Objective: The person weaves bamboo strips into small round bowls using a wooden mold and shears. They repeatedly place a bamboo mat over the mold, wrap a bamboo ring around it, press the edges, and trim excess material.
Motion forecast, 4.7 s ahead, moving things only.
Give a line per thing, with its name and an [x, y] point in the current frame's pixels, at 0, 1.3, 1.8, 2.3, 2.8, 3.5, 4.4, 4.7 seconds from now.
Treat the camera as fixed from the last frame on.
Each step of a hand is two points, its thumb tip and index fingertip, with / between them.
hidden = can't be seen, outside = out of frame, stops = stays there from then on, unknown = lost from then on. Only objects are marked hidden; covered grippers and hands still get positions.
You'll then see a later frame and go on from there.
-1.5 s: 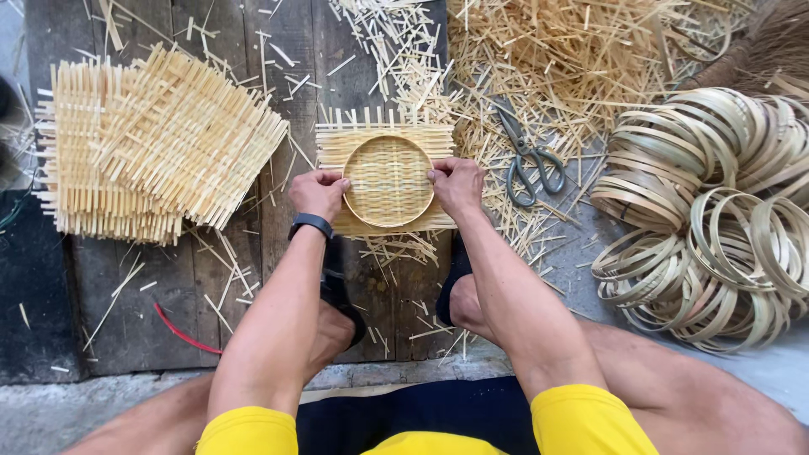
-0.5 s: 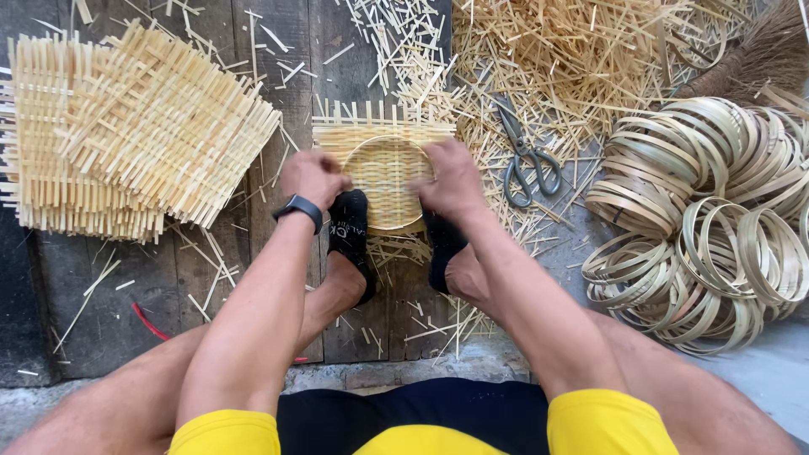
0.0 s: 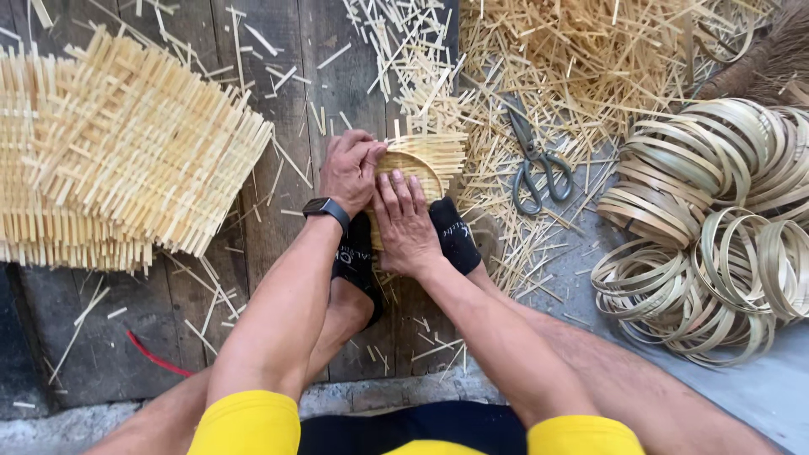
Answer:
woven bamboo mat: [402, 183] [392, 203] [403, 224] [410, 206] [417, 205] [410, 187] hidden hidden
thin bamboo ring: [402, 196] [393, 207] [398, 223] [408, 204] [424, 198] [418, 198] [429, 198] [427, 207]
round wooden mold: hidden hidden [398, 222] [409, 204] [424, 198] [420, 198] [430, 200] [428, 207]
metal shears: [535, 161] [535, 161] [535, 161] [525, 183] [480, 202] [485, 192] stops
left hand: [380, 149]/[379, 148] [383, 150]/[375, 163] [368, 254]/[381, 247] [438, 232]/[407, 170] [449, 224]/[395, 170] [410, 231]/[429, 165] [442, 232]/[435, 164] [430, 239]/[443, 174]
right hand: [381, 244]/[378, 183] [414, 138]/[408, 159] [582, 225]/[589, 220] [525, 224]/[535, 212] [488, 223]/[513, 204] [506, 201]/[519, 192] [491, 204]/[513, 189] [505, 201]/[517, 188]

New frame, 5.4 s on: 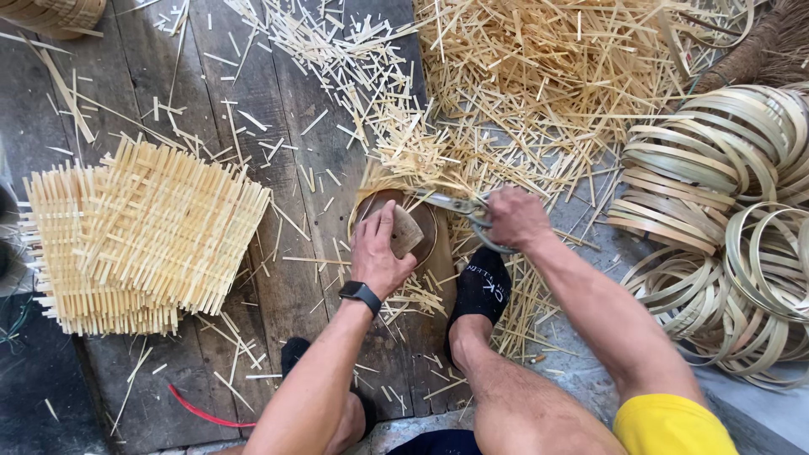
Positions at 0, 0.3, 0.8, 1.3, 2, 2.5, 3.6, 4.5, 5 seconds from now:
thin bamboo ring: [394, 230] [400, 231] [395, 234] [393, 236] [409, 240] [397, 237] [394, 229] [361, 241] hidden
round wooden mold: [396, 230] [401, 231] [396, 234] [395, 237] [407, 248] [395, 239] [396, 229] [455, 256] [420, 257]
metal shears: [469, 210] [460, 206] [462, 210] [467, 211] [532, 182] stops
left hand: [406, 255]/[389, 199] [410, 260]/[411, 201] [414, 264]/[415, 216] [402, 271]/[420, 235] [410, 204]/[407, 195] [361, 227]/[351, 226] [374, 254]/[379, 250] [325, 230]/[327, 232] [384, 221]/[394, 239]
right hand: [488, 211]/[499, 207] [480, 220]/[496, 203] [474, 216]/[497, 205] [491, 213]/[500, 205] [442, 227]/[443, 219] [438, 243]/[450, 235] [431, 240]/[433, 243] [472, 263]/[472, 234] [436, 270]/[433, 235]

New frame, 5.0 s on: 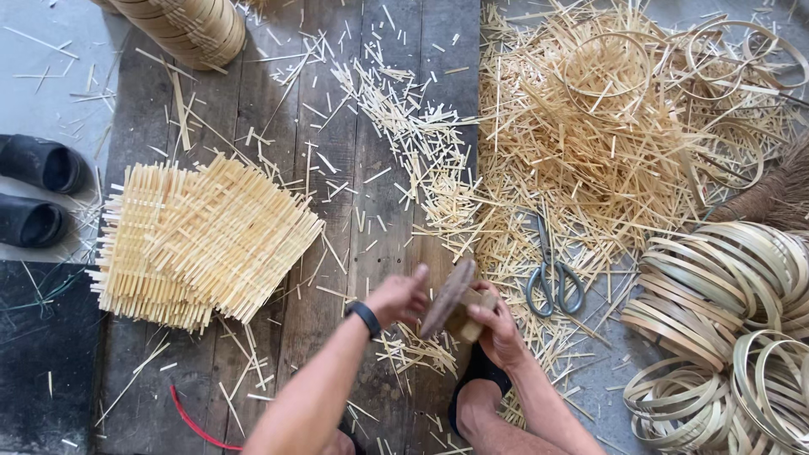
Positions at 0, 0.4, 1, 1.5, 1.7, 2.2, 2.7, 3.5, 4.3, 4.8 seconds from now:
round wooden mold: [456, 302] [423, 279] [417, 280] hidden hidden hidden hidden hidden hidden hidden
woven bamboo mat: [235, 236] [235, 236] [287, 187] [423, 282] [421, 283] [424, 276] [433, 272] [444, 271] stops
thin bamboo ring: hidden hidden hidden hidden hidden hidden hidden outside [628, 412] [518, 439]
left hand: [421, 269]/[424, 289] [359, 265]/[349, 244] [294, 245]/[300, 221] [381, 282]/[363, 261] [379, 287]/[373, 276] [422, 320]/[407, 320] [416, 313]/[416, 309] [451, 334]/[450, 327] [526, 347]/[553, 334] [468, 298]/[498, 356]
right hand: [470, 316]/[468, 288] [455, 280]/[445, 276] [484, 272]/[476, 266] [464, 288]/[467, 280] [464, 289]/[467, 281] [465, 283]/[468, 275] [521, 285]/[542, 273] [752, 412]/[763, 412] [679, 369]/[700, 349] [487, 385]/[495, 369]

